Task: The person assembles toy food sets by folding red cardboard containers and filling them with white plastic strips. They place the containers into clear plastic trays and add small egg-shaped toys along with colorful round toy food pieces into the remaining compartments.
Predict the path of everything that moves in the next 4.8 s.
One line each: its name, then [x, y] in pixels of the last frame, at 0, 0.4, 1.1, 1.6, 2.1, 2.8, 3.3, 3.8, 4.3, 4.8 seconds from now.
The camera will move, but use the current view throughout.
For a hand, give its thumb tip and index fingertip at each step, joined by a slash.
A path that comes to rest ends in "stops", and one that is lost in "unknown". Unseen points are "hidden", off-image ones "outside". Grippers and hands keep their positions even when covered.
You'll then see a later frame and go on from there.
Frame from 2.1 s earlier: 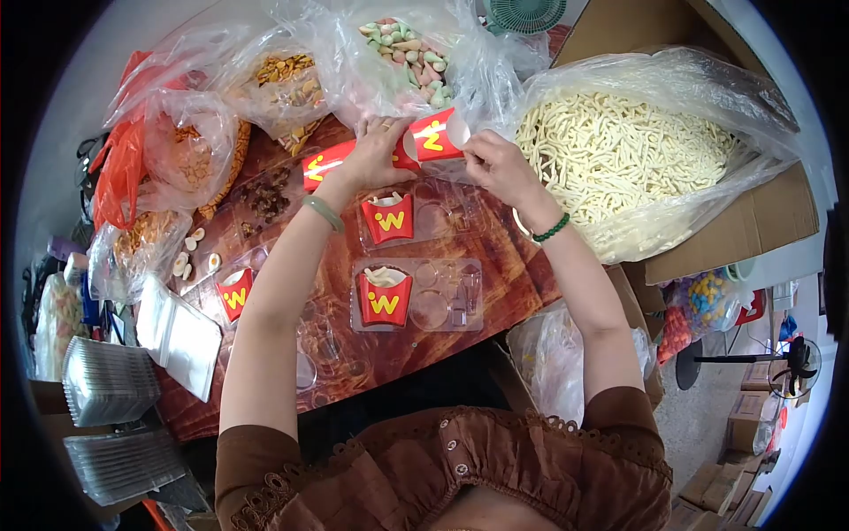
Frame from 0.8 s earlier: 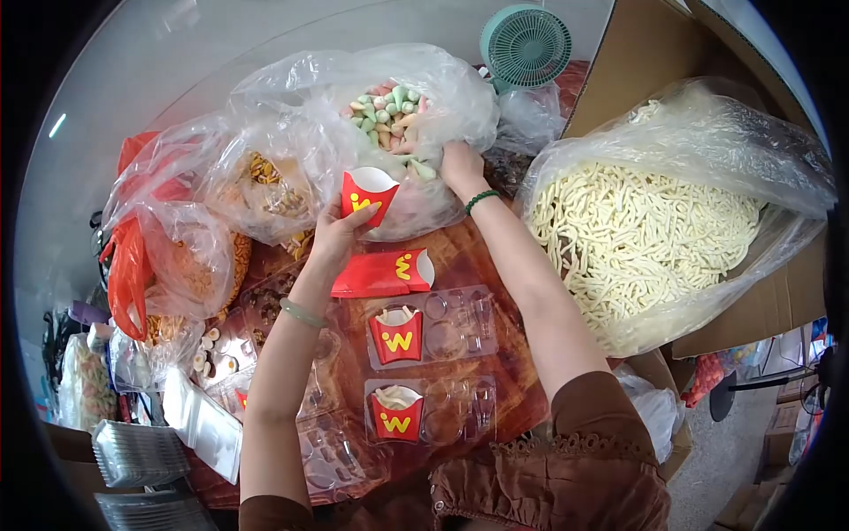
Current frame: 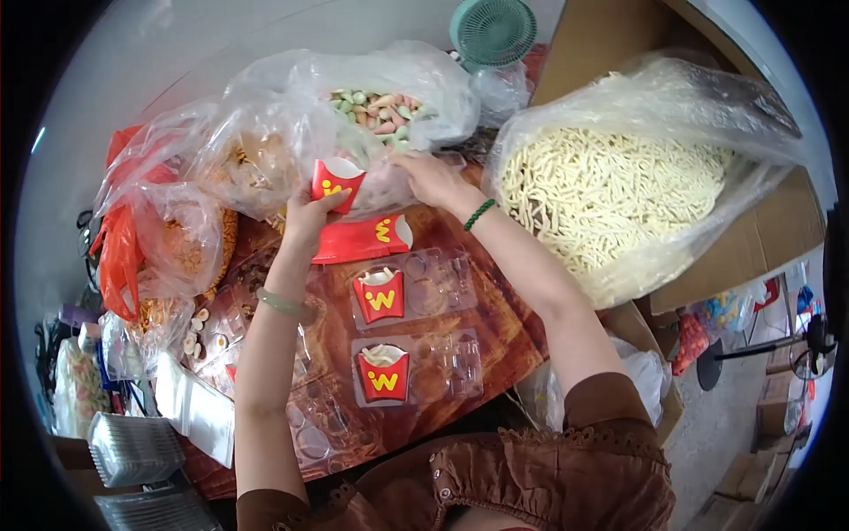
red fries carton with yellow W: [337, 185] [442, 230] [484, 261] [500, 276] [514, 280] [532, 257] [541, 238] [548, 230] [551, 239] [530, 256]
bunch of white plastic strips: hidden hidden hidden [521, 203] [517, 211] [566, 197] [551, 212] [557, 208] [553, 217] [537, 224]
left hand: [344, 191]/[335, 177] [447, 237]/[444, 221] [489, 269]/[485, 250] [504, 282]/[500, 265] [520, 288]/[514, 270] [539, 266]/[531, 249] [554, 246]/[541, 227] [555, 240]/[546, 218] [562, 250]/[551, 225] [543, 263]/[532, 238]
right hand: [411, 170]/[398, 159] [547, 168]/[548, 155] [550, 225]/[547, 215] [534, 224]/[536, 211] [521, 230]/[533, 212] [564, 205]/[565, 189] [556, 231]/[547, 212] [565, 222]/[556, 203] [558, 222]/[551, 211] [553, 247]/[546, 242]

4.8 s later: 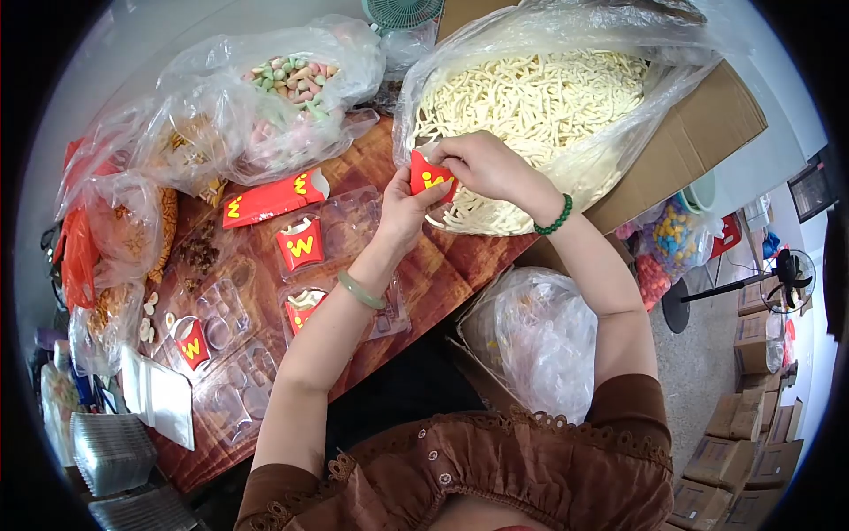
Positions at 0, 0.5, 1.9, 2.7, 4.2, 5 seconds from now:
red fries carton with yellow W: [431, 178] [412, 173] [368, 223] [246, 347] [222, 408] [222, 408]
bunch of white plastic strips: [436, 148] [418, 156] [368, 210] [244, 318] [218, 393] [218, 393]
small toy egg: [170, 320] [170, 320] [170, 320] [170, 320] [167, 319] [202, 311]
small bunch of toy eggs: [146, 329] [146, 329] [146, 329] [146, 329] hidden [124, 338]
left hand: [444, 182]/[432, 162] [422, 185]/[409, 162] [381, 233]/[368, 213] [259, 348]/[238, 330] [148, 334]/[145, 326] [123, 353]/[119, 337]
right hand: [447, 161]/[440, 159] [431, 147]/[434, 139] [390, 213]/[382, 205] [244, 357]/[247, 348] [162, 318]/[166, 314] [152, 312]/[155, 307]

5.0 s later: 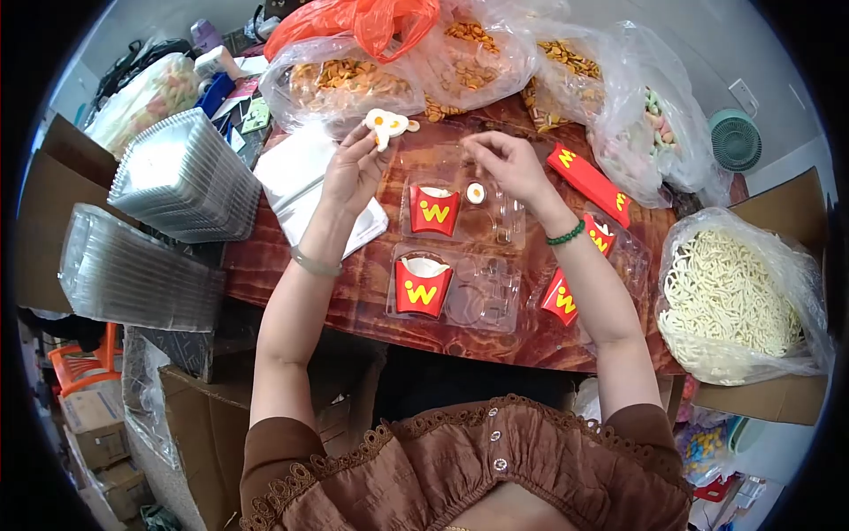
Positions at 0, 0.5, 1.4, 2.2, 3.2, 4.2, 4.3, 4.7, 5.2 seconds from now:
small toy egg: hidden [472, 186] [467, 272] hidden [468, 270] stops
small toy egg: hidden hidden hidden [606, 270] [622, 242] stops
small toy egg: hidden hidden hidden hidden [598, 277] [598, 298] stops
small bunch of toy eggs: [385, 125] [454, 193] [466, 244] [590, 258] [595, 283] [569, 367] [566, 363] [570, 353] hidden
left hand: [371, 134]/[378, 118] [448, 178]/[457, 176] [461, 236]/[472, 232] [611, 252]/[608, 254] [609, 279]/[604, 263] [593, 347]/[591, 356] [589, 343]/[589, 348] [592, 321]/[593, 346] [442, 139]/[436, 121]
right hand: [468, 150]/[464, 147] [473, 191]/[476, 180] [476, 269]/[475, 255] [615, 264]/[616, 254] [623, 288]/[619, 278] [612, 313]/[608, 305] [612, 315]/[610, 307] [605, 299]/[608, 294] [591, 252]/[593, 239]

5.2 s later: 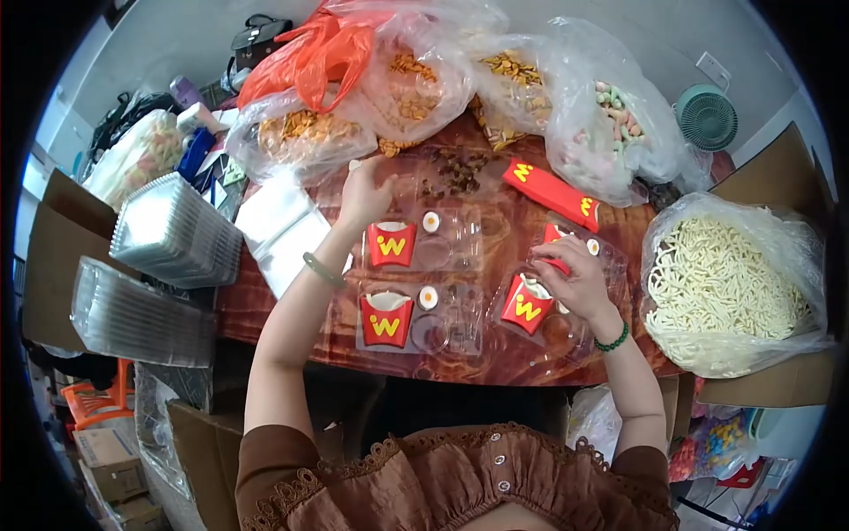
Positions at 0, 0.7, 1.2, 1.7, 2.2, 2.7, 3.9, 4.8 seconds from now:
clear bag of toy eggs: hidden hidden [422, 4] outside [463, 4] [463, 31] [457, 48] [464, 60]
left hand: [390, 175]/[384, 158] [360, 167]/[356, 162] [341, 23]/outside outside outside [490, 82]/[490, 70] [475, 116]/[478, 102] [486, 121]/[491, 105]
right hand: [542, 265]/[541, 252] [423, 207]/[420, 202] [451, 12]/[450, 11] [435, 34]/[436, 28] [446, 18]/[451, 21] [474, 19]/[481, 19] [461, 44]/[477, 42] [454, 44]/[462, 33]

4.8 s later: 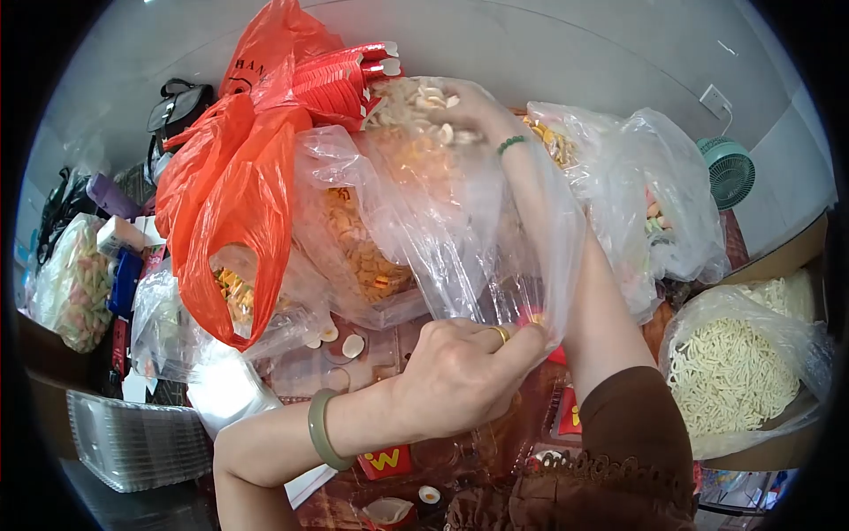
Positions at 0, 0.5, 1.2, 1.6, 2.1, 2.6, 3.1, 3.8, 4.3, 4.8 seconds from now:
clear bag of toy eggs: [458, 179] [469, 181] [462, 188] [460, 142] [474, 48] [477, 91] stops
large handful of toy eggs: hidden hidden hidden [445, 109] [482, 90] [377, 322] [323, 362] [350, 362] stops
left hand: [518, 359]/[531, 339] [518, 343]/[539, 321] [528, 369]/[541, 352] [455, 262]/[451, 214] outside [253, 203]/[237, 151] [307, 414]/[299, 397] [327, 424]/[321, 411] [317, 418]/[312, 413] [298, 371]/[290, 352]
right hand: [427, 120]/[436, 95] [448, 107]/[444, 98] [461, 126]/[442, 121] [460, 99]/[447, 90] [506, 58]/[485, 64] [368, 323]/[345, 306] [326, 406]/[304, 339] [421, 386]/[413, 366] [506, 211]/[509, 196] [495, 146]/[508, 130]

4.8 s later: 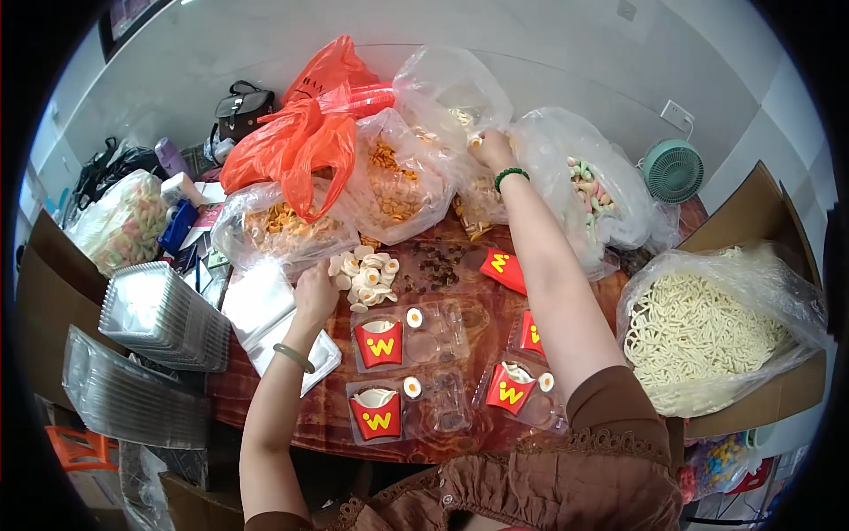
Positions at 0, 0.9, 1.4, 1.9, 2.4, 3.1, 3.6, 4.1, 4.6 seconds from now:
clear bag of toy eggs: [454, 100] [454, 100] [453, 96] [468, 116] stops
large handful of toy eggs: [367, 276] [350, 283] [380, 279] [380, 279] [380, 279] [348, 283] [353, 279] [343, 276] [362, 277]
clear bag of orange toy pieces: [395, 179] [395, 179] [395, 179] [407, 185] [413, 190] [398, 184] stops
left hand: [328, 276]/[325, 264] [316, 289]/[314, 275] [394, 215]/[382, 201] [422, 139]/[417, 142] [398, 150]/[390, 129] [302, 291]/[302, 284] [317, 310]/[317, 294] [314, 279]/[315, 269] [331, 288]/[331, 277]
right hand: [471, 144]/[481, 136] [344, 276]/[340, 260] [464, 119]/[463, 109] [433, 153]/[432, 144] [449, 219]/[448, 207] [359, 265]/[355, 251] [379, 305]/[374, 291] [345, 299]/[349, 288] [420, 280]/[417, 269]

